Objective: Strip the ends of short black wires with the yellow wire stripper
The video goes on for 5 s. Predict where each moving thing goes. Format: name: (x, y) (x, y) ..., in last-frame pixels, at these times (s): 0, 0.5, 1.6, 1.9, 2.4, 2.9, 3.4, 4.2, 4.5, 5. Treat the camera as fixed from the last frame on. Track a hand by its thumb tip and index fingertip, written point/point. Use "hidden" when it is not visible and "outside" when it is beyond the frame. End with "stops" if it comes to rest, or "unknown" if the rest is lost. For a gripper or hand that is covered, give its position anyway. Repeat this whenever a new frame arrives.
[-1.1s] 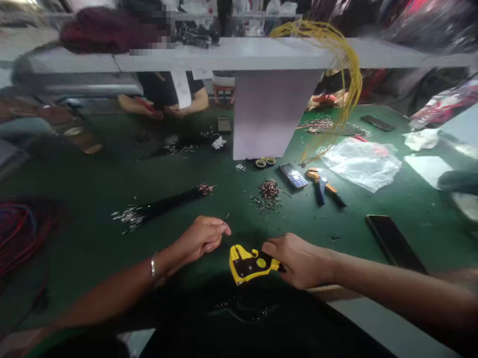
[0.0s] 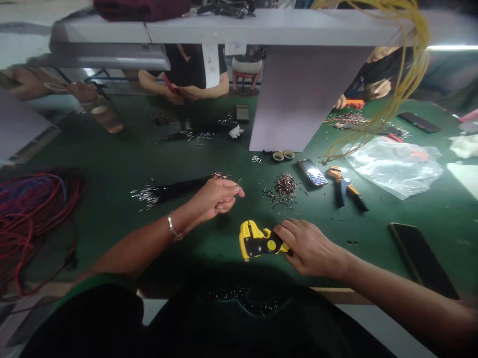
yellow and black wire stripper: (264, 243) (262, 239) (258, 229) (257, 231) (263, 234) (263, 234) (263, 234) (260, 231) (273, 225) (280, 220)
short black wire: (237, 186) (236, 182) (213, 167) (211, 171) (226, 183) (222, 177) (241, 204) (221, 190) (219, 188) (222, 190)
left hand: (243, 189)/(241, 197) (244, 184)/(241, 190) (221, 166)/(222, 172) (220, 171)/(222, 176) (233, 182)/(235, 186) (229, 179)/(233, 178) (247, 204)/(246, 204) (235, 195)/(235, 195) (232, 192)/(232, 193) (236, 195)/(235, 196)
right hand: (287, 249)/(276, 239) (286, 252)/(271, 239) (271, 238)/(266, 224) (267, 239)/(267, 228) (257, 215)/(254, 209) (256, 214)/(255, 217) (257, 212)/(257, 215) (270, 241)/(265, 226) (278, 234)/(271, 227) (285, 244)/(269, 224)

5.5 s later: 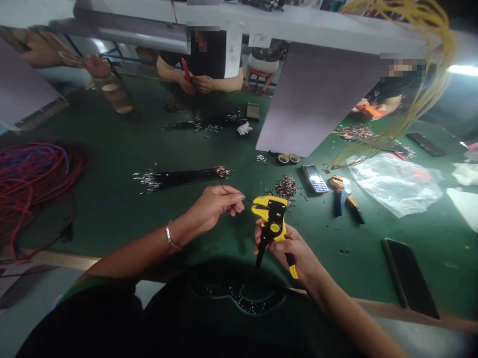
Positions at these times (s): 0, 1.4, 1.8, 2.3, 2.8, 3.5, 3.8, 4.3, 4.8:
yellow and black wire stripper: (275, 224) (266, 218) (267, 219) (268, 217) (266, 216) (265, 216) (263, 216) (259, 219) (251, 229)
short black wire: (230, 192) (231, 193) (231, 194) (230, 193) (230, 194) (230, 193) (228, 191) (228, 180) (234, 182)
left hand: (245, 196)/(242, 198) (241, 194)/(241, 194) (242, 196)/(241, 195) (241, 195)/(240, 196) (240, 194)/(240, 196) (240, 194)/(239, 195) (239, 192)/(239, 194) (228, 180)/(232, 179) (233, 189)/(237, 192)
right hand: (275, 248)/(261, 224) (260, 236)/(252, 228) (256, 242)/(248, 226) (261, 243)/(248, 219) (258, 241)/(247, 219) (255, 237)/(248, 224) (252, 235)/(248, 227) (248, 235)/(248, 231) (248, 248)/(252, 246)

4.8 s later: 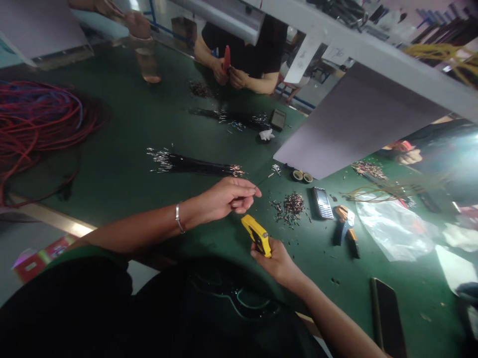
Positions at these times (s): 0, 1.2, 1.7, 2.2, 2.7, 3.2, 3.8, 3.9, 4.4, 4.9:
yellow and black wire stripper: (258, 237) (259, 256) (264, 252) (263, 255) (265, 248) (262, 256) (262, 265) (267, 250) (256, 262) (255, 255)
short black wire: (259, 187) (264, 200) (262, 200) (260, 204) (258, 204) (258, 207) (258, 208) (259, 210) (252, 204) (250, 200)
left hand: (257, 193)/(260, 197) (262, 210)/(262, 210) (260, 208)/(259, 211) (258, 210)/(257, 213) (257, 210)/(255, 213) (256, 214)/(255, 216) (255, 218)/(256, 220) (255, 216)/(255, 219) (250, 212)/(250, 215) (247, 210)/(248, 212)
right hand: (251, 254)/(255, 254) (272, 270)/(274, 270) (272, 277)/(273, 273) (272, 275)/(271, 270) (274, 274)/(271, 270) (274, 276)/(270, 272) (276, 280)/(274, 277) (277, 277)/(274, 273) (270, 273)/(270, 272) (268, 268)/(264, 265)

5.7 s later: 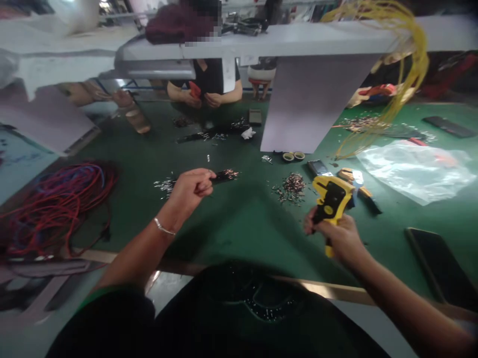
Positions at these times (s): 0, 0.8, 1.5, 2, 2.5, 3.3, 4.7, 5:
yellow and black wire stripper: (331, 205) (261, 221) (263, 221) (263, 221) (263, 221) (263, 221) (262, 220) (285, 204)
short black wire: (209, 169) (224, 162) (237, 171) hidden hidden (270, 210) (235, 191) (239, 193)
left hand: (215, 175)/(216, 176) (232, 167)/(233, 168) (242, 176)/(243, 176) unknown
right hand: (306, 227)/(305, 220) (270, 228)/(268, 216) (258, 198)/(254, 203) (269, 206)/(264, 212) (275, 216)/(272, 221) (278, 209)/(279, 216) (275, 229)/(272, 216) (291, 221)/(281, 212)

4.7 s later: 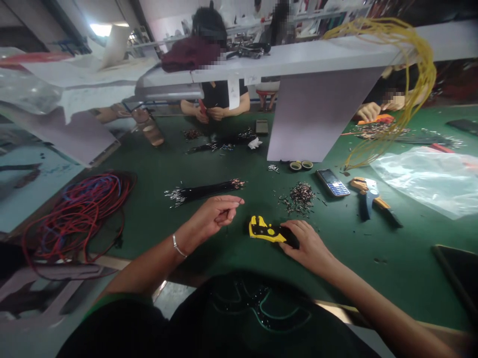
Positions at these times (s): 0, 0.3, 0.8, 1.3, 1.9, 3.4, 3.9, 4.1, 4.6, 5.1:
yellow and black wire stripper: (270, 232) (292, 216) (286, 220) (283, 228) (282, 233) (286, 256) (284, 255) (283, 253) (283, 252) (284, 241)
short black wire: (240, 202) (244, 204) (252, 206) (253, 215) (254, 220) (256, 238) (254, 237) (254, 236) (250, 234) (244, 200)
left hand: (239, 206)/(243, 204) (245, 205)/(246, 206) (251, 207)/(255, 209) (253, 215)/(255, 218) (252, 220)/(258, 223) (254, 238)/(258, 243) (253, 238)/(258, 241) (251, 236)/(257, 239) (250, 234)/(254, 238) (243, 203)/(248, 204)
right hand: (283, 242)/(280, 227) (299, 234)/(289, 224) (293, 257)/(275, 228) (296, 269)/(271, 238) (293, 274)/(274, 249) (286, 293)/(271, 271) (282, 286)/(270, 268) (280, 283)/(269, 267) (277, 278)/(272, 268) (275, 262)/(277, 256)

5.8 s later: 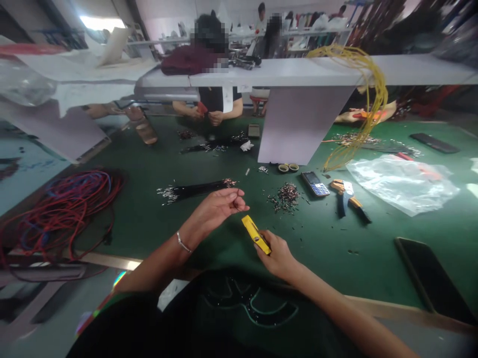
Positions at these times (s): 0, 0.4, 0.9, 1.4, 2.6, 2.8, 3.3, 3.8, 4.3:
yellow and black wire stripper: (256, 236) (253, 227) (253, 220) (256, 217) (261, 217) (265, 217) (264, 219) (266, 212) (275, 206)
short black wire: (241, 189) (251, 170) (257, 166) (256, 168) (253, 171) (254, 174) (256, 174) (252, 170) (262, 183)
left hand: (237, 195)/(241, 193) (251, 176)/(252, 173) (256, 172)/(256, 170) (257, 171)/(256, 171) (252, 176)/(252, 174) (254, 177)/(253, 177) (253, 177)/(251, 176) (254, 174)/(251, 173) (260, 180)/(262, 181)
right hand: (259, 248)/(255, 237) (254, 240)/(253, 233) (255, 237)/(254, 232) (257, 234)/(256, 229) (256, 234)/(258, 228) (257, 234)/(260, 228) (258, 233)/(261, 227) (265, 230)/(264, 220) (269, 224)/(269, 217)

